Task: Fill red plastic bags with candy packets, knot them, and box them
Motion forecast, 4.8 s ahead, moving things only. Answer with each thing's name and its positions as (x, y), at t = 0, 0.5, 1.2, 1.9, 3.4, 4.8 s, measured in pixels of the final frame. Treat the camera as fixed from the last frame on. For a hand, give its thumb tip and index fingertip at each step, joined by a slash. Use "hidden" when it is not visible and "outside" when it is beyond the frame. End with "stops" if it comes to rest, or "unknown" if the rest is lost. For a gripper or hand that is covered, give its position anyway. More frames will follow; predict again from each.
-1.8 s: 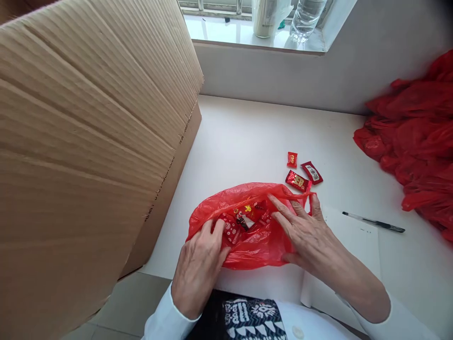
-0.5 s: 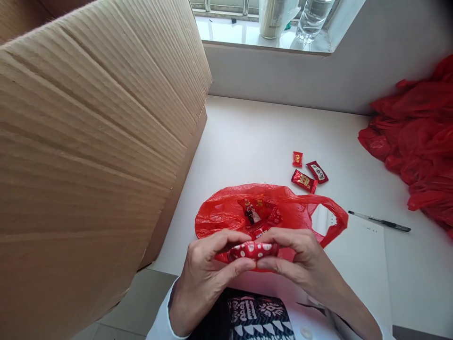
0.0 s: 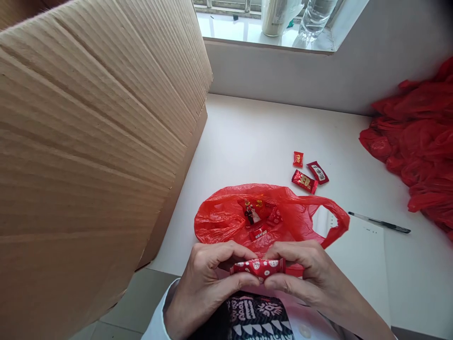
red plastic bag: (258, 217) (258, 217) (259, 228) (258, 224) (255, 223) (255, 223)
red candy packet with white spots: (260, 268) (261, 262) (241, 222) hidden hidden hidden
red and white patterned candy packet: (275, 217) (275, 217) (275, 217) (275, 217) (278, 236) (266, 213)
red candy packet with gold lettering: hidden hidden hidden hidden (243, 210) (246, 239)
left hand: (260, 278)/(261, 265) (258, 262)/(263, 266) (223, 223)/(233, 209) (245, 215)/(246, 212) (264, 245)/(266, 234) (242, 241)/(248, 234)
right hand: (262, 280)/(267, 282) (263, 266)/(266, 268) (281, 215)/(274, 212) (291, 219)/(289, 223) (286, 241)/(280, 236) (256, 242)/(257, 242)

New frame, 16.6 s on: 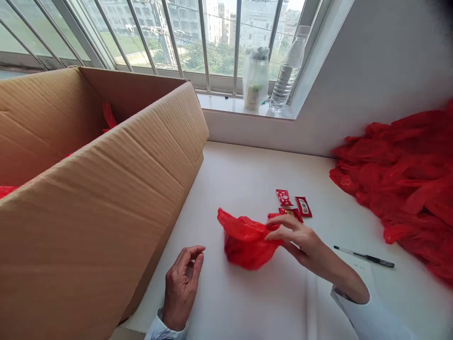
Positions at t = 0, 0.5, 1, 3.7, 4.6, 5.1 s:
red plastic bag: (246, 242) (251, 258) (257, 268) (243, 249) (256, 267) (253, 266)
left hand: (204, 256)/(208, 251) (233, 252)/(246, 241) (251, 275)/(260, 244) (244, 274)/(265, 270) (208, 293)/(213, 256) (206, 279)/(207, 268)
right hand: (287, 239)/(270, 242) (269, 253)/(277, 256) (278, 239)/(271, 243) (261, 281)/(252, 280) (241, 267)/(227, 261) unknown

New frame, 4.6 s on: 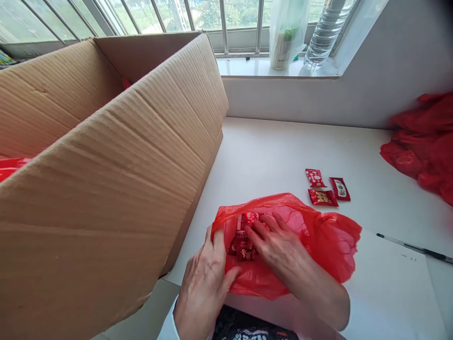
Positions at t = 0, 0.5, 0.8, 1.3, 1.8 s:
red plastic bag: (280, 244) (279, 243) (280, 242) (270, 235) (278, 235)
left hand: (231, 260)/(234, 229) (228, 249)/(229, 239) (230, 250)/(231, 234) (225, 255)/(227, 236) (264, 277)/(288, 276)

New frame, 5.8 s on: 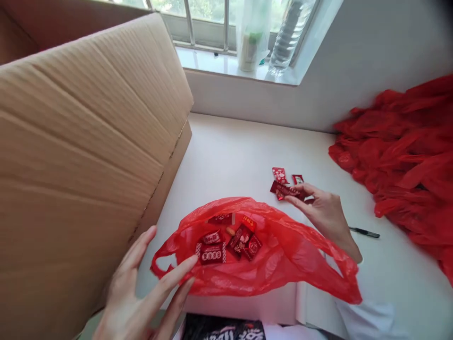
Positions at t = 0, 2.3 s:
dark red candy packet: (287, 191) (267, 181)

